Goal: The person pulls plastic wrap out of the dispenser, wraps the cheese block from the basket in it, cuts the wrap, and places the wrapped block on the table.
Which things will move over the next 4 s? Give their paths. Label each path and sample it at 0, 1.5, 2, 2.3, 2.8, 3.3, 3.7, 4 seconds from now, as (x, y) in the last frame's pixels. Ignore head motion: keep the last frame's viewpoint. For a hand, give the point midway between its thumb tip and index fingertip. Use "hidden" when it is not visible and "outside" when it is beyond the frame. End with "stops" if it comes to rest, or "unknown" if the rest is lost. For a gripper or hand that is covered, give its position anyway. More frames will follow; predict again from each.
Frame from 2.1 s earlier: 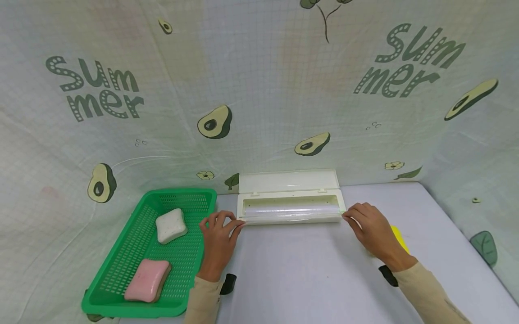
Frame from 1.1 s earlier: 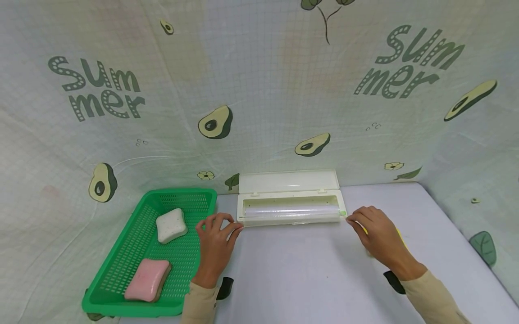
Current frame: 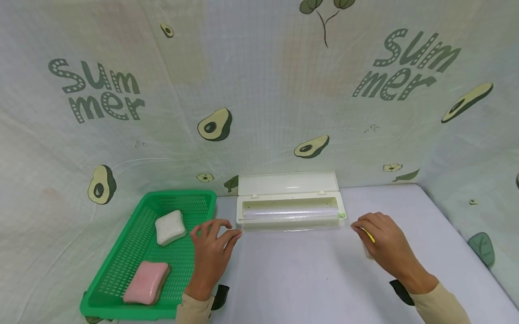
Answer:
clear plastic wrap sheet: (294, 222) (296, 227) (297, 228) (297, 230) (297, 231) (298, 233) (299, 236) (299, 238)
left hand: (240, 236) (236, 243) (234, 246) (232, 248) (231, 250) (228, 253) (227, 258) (225, 259)
right hand: (359, 232) (371, 236) (377, 239) (380, 241) (386, 243) (392, 245) (400, 249) (404, 252)

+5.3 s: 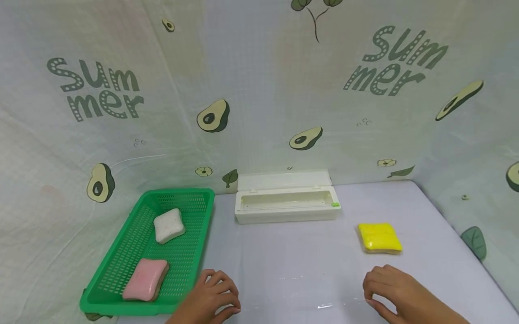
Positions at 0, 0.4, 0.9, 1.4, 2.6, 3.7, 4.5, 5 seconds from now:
pink cheese block: (145, 280) (145, 280) (145, 280) (145, 280) (148, 280) (154, 275) (216, 263) (266, 253)
left hand: (241, 316) (243, 323) outside (240, 323) (147, 270) (150, 267) unknown
right hand: (370, 308) (355, 320) (346, 316) (348, 319) (347, 322) stops

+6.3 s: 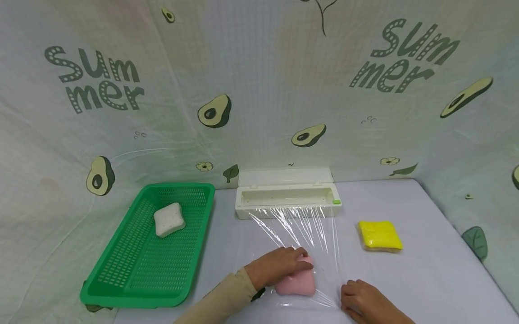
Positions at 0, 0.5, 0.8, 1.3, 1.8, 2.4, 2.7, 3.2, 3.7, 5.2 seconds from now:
pink cheese block: (296, 275) (297, 274) (298, 273) (298, 274) (297, 272) (294, 272) (294, 272) (294, 266) (294, 268) (298, 247)
clear plastic wrap sheet: (291, 257) (291, 257) (291, 256) (291, 255) (292, 254) (290, 253) (291, 250) (292, 247) (292, 250) (294, 236)
left hand: (306, 274) (307, 284) (307, 282) (307, 283) (296, 282) (257, 308) (254, 303) (253, 281) (258, 290) (290, 253)
right hand: (347, 317) (346, 318) (347, 317) (347, 318) (346, 318) (346, 316) (347, 310) (342, 278) (342, 281) (306, 242)

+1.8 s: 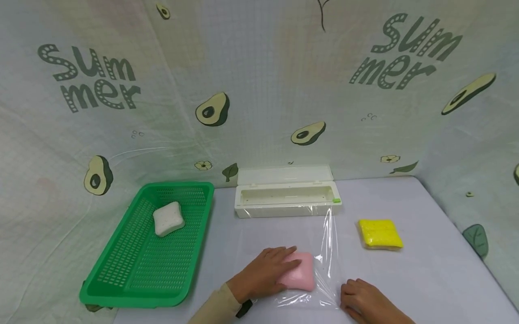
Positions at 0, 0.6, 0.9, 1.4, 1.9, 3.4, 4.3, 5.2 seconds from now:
pink cheese block: (297, 271) (294, 270) (294, 270) (294, 265) (294, 267) (298, 246) (293, 231) (291, 225)
clear plastic wrap sheet: (291, 256) (289, 255) (289, 252) (290, 250) (290, 252) (292, 239) (293, 231) (295, 224)
left hand: (296, 281) (257, 306) (254, 302) (253, 280) (258, 289) (290, 252) (291, 235) (290, 232)
right hand: (346, 316) (346, 315) (347, 309) (342, 277) (342, 280) (306, 241) (298, 232) (319, 212)

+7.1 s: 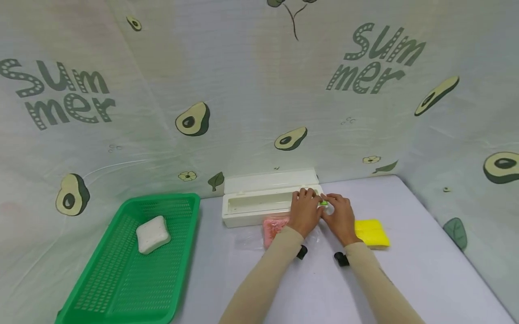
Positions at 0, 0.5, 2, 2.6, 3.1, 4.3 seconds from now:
green slide cutter: (324, 203) (325, 203) (324, 203) (320, 203) (302, 206) (267, 210)
left hand: (326, 204) (327, 202) (325, 203) (321, 205) (305, 207) (267, 211)

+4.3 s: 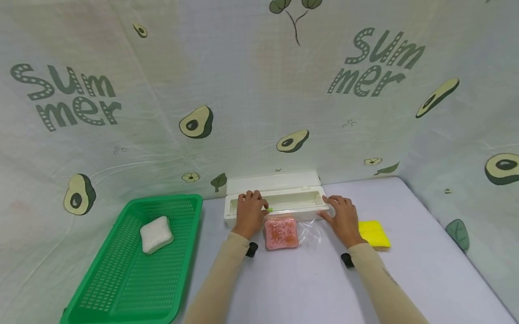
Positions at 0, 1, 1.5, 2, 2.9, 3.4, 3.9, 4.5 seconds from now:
green slide cutter: (268, 211) (232, 214) (228, 214) hidden hidden (228, 214) stops
left hand: (269, 212) (230, 216) (226, 217) (244, 217) (246, 230) unknown

